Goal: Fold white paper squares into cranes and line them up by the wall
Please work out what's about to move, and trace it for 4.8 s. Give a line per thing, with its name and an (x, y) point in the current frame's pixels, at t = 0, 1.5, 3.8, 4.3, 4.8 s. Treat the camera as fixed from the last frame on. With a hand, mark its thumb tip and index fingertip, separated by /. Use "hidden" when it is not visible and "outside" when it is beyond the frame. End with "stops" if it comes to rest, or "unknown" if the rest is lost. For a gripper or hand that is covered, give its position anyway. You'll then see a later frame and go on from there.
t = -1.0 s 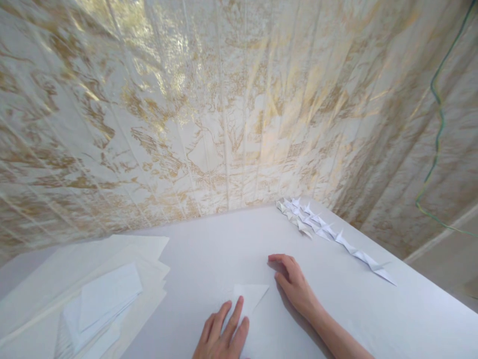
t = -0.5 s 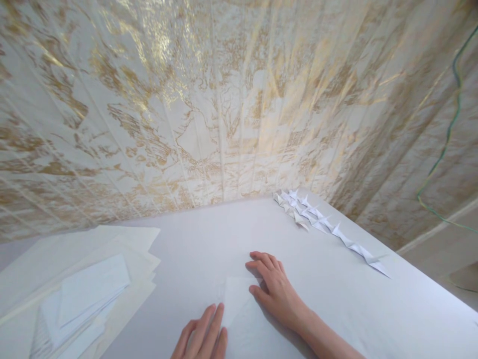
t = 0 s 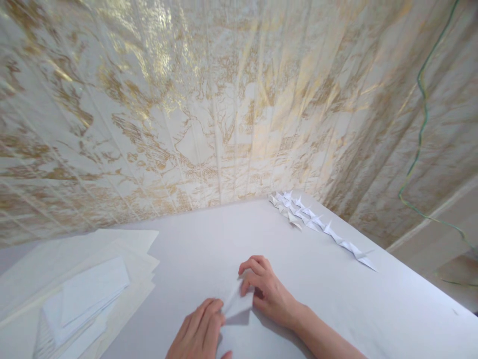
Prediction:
white origami paper square: (237, 302) (223, 291) (224, 296) (222, 299) (219, 295)
right hand: (256, 293)/(240, 296) (236, 294)/(235, 305) (237, 283)/(235, 289) (237, 283)/(235, 291) (237, 292)/(230, 285)

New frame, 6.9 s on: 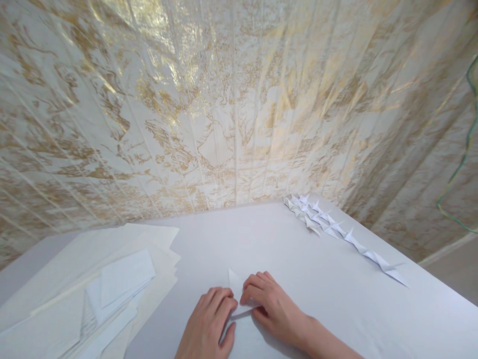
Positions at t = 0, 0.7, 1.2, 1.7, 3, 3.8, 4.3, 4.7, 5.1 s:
white origami paper square: (238, 297) (240, 299) (242, 301) (242, 299) (234, 298) (234, 275) (234, 275) (235, 279) (236, 281)
left hand: (225, 321)/(238, 313) (234, 317)/(238, 317) (234, 319)/(239, 316) (238, 313)/(242, 302) (228, 291)/(222, 267) (218, 274)/(232, 271) (233, 281)/(231, 273) (233, 282)/(235, 278) (233, 283)/(235, 280)
right hand: (260, 307)/(243, 308) (252, 321)/(247, 310) (251, 326)/(242, 300) (252, 314)/(242, 301) (248, 302)/(235, 302) (242, 264)/(246, 277) (244, 268)/(250, 280) (243, 269)/(256, 279) (244, 269)/(255, 281)

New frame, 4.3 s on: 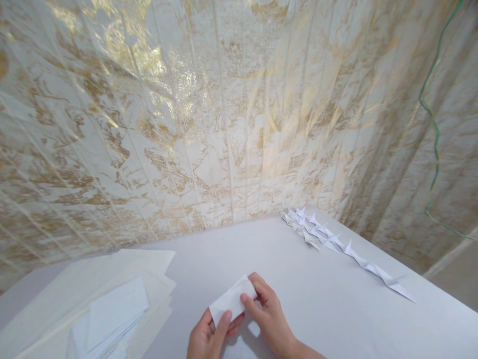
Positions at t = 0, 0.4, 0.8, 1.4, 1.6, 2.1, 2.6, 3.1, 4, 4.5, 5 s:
white origami paper square: (232, 301) (234, 305) (235, 308) (236, 305) (236, 305) (236, 303) (228, 299) (232, 299) (228, 331) (224, 321) (228, 324)
left hand: (231, 308)/(230, 298) (231, 309)/(235, 304) (231, 311)/(234, 306) (231, 312)/(233, 311) (231, 313)/(234, 314) (240, 316)/(239, 317) (231, 308)/(228, 309) (235, 313)/(231, 304) (227, 303)/(241, 305) (216, 298)/(224, 293) (226, 308)/(223, 290)
right hand: (242, 292)/(249, 306) (242, 293)/(256, 304) (243, 294)/(255, 306) (232, 322)/(236, 328) (233, 320)/(236, 329) (235, 311)/(240, 306) (260, 265)/(260, 265) (248, 281)/(249, 271) (243, 294)/(237, 298) (255, 316)/(233, 318) (256, 306)/(231, 307)

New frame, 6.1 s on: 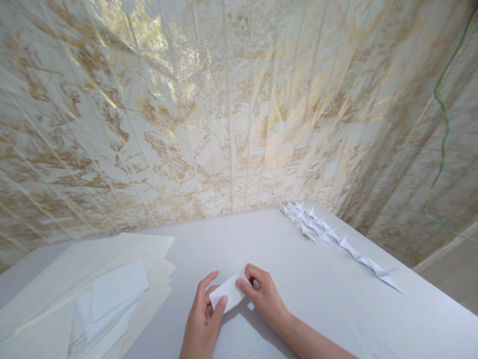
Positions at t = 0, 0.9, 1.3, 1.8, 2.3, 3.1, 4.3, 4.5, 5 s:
white origami paper square: (228, 293) (225, 295) (225, 295) (225, 296) (224, 296) (228, 298) (221, 256) (219, 266) (209, 272)
left hand: (225, 292)/(217, 275) (233, 334)/(242, 305) (222, 336)/(243, 304) (222, 332)/(241, 304) (222, 329)/(240, 301) outside/(230, 311) (210, 265)/(204, 251) (215, 269)/(215, 270) (206, 264)/(206, 259)
right hand: (239, 279)/(251, 288) (242, 285)/(241, 290) (241, 286)/(240, 289) (242, 286)/(238, 290) (244, 286)/(238, 290) (241, 305)/(230, 285) (227, 256)/(229, 247) (225, 260)/(227, 256) (218, 269)/(216, 262)

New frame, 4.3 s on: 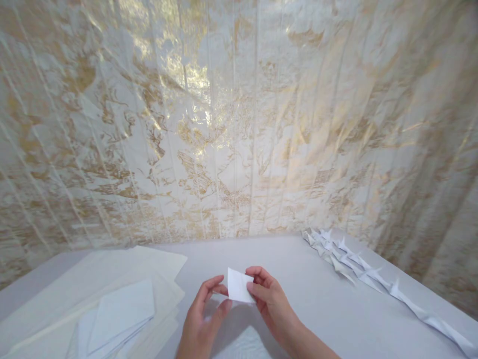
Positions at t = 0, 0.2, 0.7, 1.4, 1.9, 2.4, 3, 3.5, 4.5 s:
white origami paper square: (240, 286) (238, 299) (226, 305) (226, 307) (229, 317) (235, 308) (233, 317) (231, 312) (231, 316)
left hand: (228, 296)/(220, 277) (234, 302)/(233, 304) (223, 293)/(222, 288) (226, 290)/(226, 285) (229, 293)/(226, 285) (236, 301)/(226, 280) (232, 300)/(226, 296) (231, 298)/(218, 305) (234, 303)/(231, 296)
right hand: (248, 287)/(249, 275) (246, 292)/(247, 288) (237, 303)/(234, 293) (237, 305)/(233, 313) (240, 306)/(237, 313) (242, 300)/(242, 306) (239, 302)/(239, 309) (241, 300)/(240, 304) (238, 301)/(235, 309)

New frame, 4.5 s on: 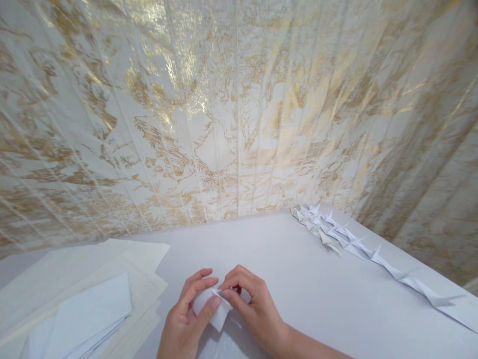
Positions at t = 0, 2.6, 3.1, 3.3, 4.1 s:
white origami paper square: (214, 307) (222, 322) (223, 319) (219, 323) (220, 304)
left hand: (217, 293)/(215, 284) (216, 299)/(214, 318) (217, 300)/(211, 321) (219, 294)/(213, 317) (231, 305)/(229, 321)
right hand: (222, 290)/(219, 299) (221, 300)/(221, 306) (215, 322)/(217, 315) (216, 304)/(220, 317) (219, 291)/(222, 301)

